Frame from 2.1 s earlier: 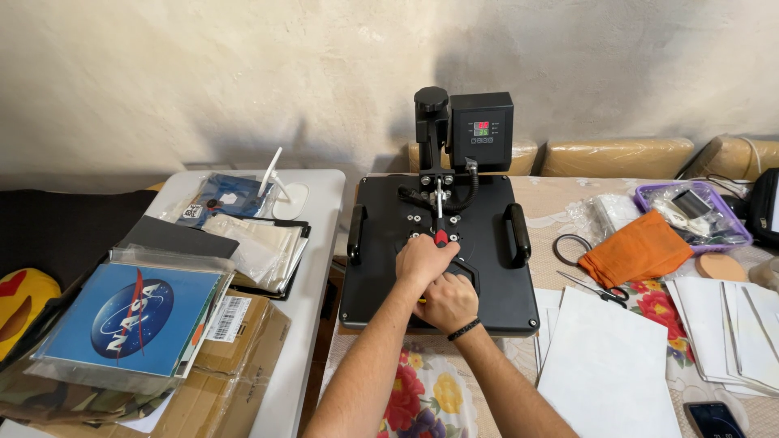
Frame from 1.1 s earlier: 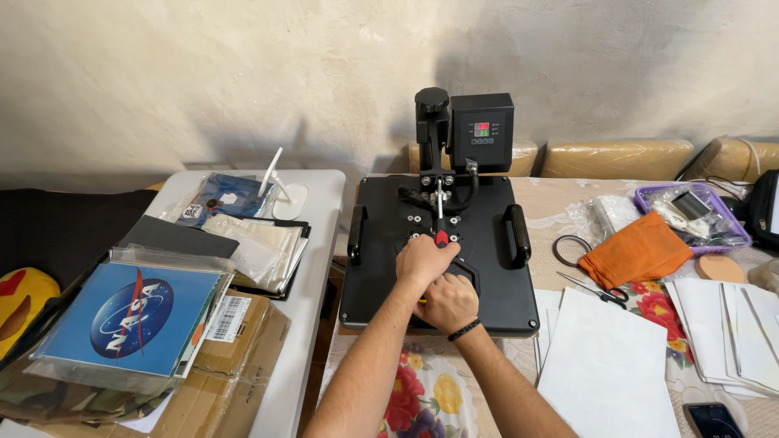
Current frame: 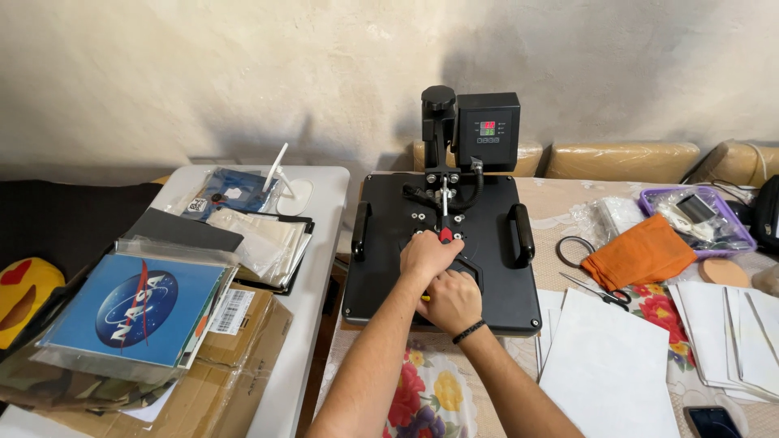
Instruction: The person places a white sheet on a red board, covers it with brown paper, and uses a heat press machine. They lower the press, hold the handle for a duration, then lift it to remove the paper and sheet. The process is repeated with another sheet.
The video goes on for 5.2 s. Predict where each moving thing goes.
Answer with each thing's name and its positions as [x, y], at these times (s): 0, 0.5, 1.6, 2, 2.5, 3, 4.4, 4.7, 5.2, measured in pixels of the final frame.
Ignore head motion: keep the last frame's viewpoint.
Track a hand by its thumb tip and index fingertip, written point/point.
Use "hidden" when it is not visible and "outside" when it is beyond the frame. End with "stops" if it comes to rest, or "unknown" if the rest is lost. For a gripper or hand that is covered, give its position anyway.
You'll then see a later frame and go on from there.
left hand: [466, 247]/[443, 253] [465, 247]/[443, 255] [441, 236]/[441, 244] [438, 243]/[441, 248] [430, 238]/[432, 256] [426, 241]/[425, 257] [444, 237]/[442, 264] [440, 241]/[441, 262] [441, 245]/[439, 263]
right hand: [415, 292]/[435, 293] [440, 289]/[437, 276] [445, 226]/[460, 225] [439, 232]/[450, 231] [437, 232]/[449, 245] stops

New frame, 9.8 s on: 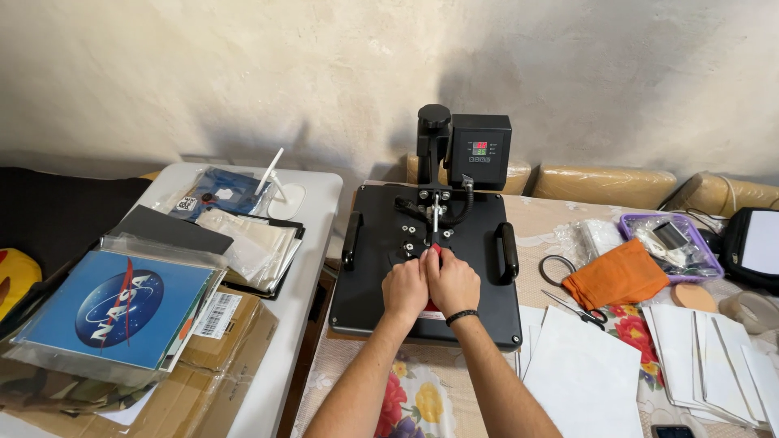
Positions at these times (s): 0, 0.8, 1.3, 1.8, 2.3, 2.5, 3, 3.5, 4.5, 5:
right hand: [429, 252]/[435, 259] [434, 257]/[436, 258] [436, 260]/[438, 256] [431, 249]/[449, 240] [432, 254]/[446, 233] [431, 254]/[444, 236] [432, 255]/[448, 234] [432, 255]/[441, 239] [432, 256]/[445, 237] [433, 255]/[441, 242]

